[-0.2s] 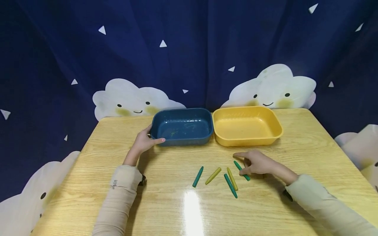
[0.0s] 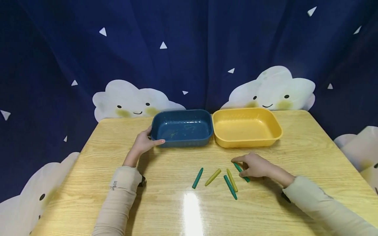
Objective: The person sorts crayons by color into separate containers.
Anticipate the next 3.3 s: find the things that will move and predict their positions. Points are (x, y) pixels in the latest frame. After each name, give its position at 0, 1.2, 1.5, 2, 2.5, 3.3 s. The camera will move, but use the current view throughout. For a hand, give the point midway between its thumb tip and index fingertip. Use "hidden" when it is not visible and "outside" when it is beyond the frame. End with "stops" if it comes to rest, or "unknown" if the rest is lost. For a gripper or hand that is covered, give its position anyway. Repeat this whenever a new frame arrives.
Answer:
green crayon: (241, 172) (242, 153) (241, 143) (234, 128) (225, 117) (206, 105)
right hand: (237, 167) (240, 148) (239, 139) (232, 123) (222, 113) (203, 102)

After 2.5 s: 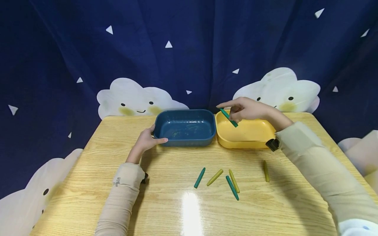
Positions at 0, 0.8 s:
green crayon: (229, 117) (210, 105)
right hand: (226, 113) (208, 102)

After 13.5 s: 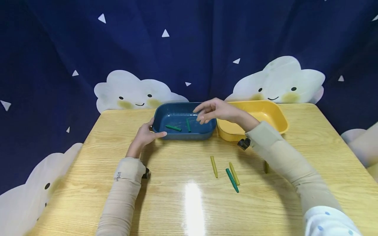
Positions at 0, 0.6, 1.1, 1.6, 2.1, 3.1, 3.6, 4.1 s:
green crayon: (232, 180) (232, 180) (232, 180) (232, 180) (229, 178) (223, 146) (215, 126) hidden
right hand: (199, 115) (220, 142) (229, 164) (230, 171) (228, 168) (226, 136) (220, 116) unknown

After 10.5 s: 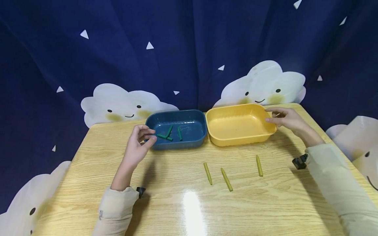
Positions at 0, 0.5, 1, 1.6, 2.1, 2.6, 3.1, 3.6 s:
yellow crayon: (208, 174) (208, 174) (208, 174) (208, 174) (208, 173) (209, 170) (214, 137) (228, 108)
left hand: (154, 133) (164, 135) (192, 148) (208, 163) (205, 168) (205, 163) (209, 133) (220, 104)
right hand: (266, 115) (270, 119) (270, 123) stops

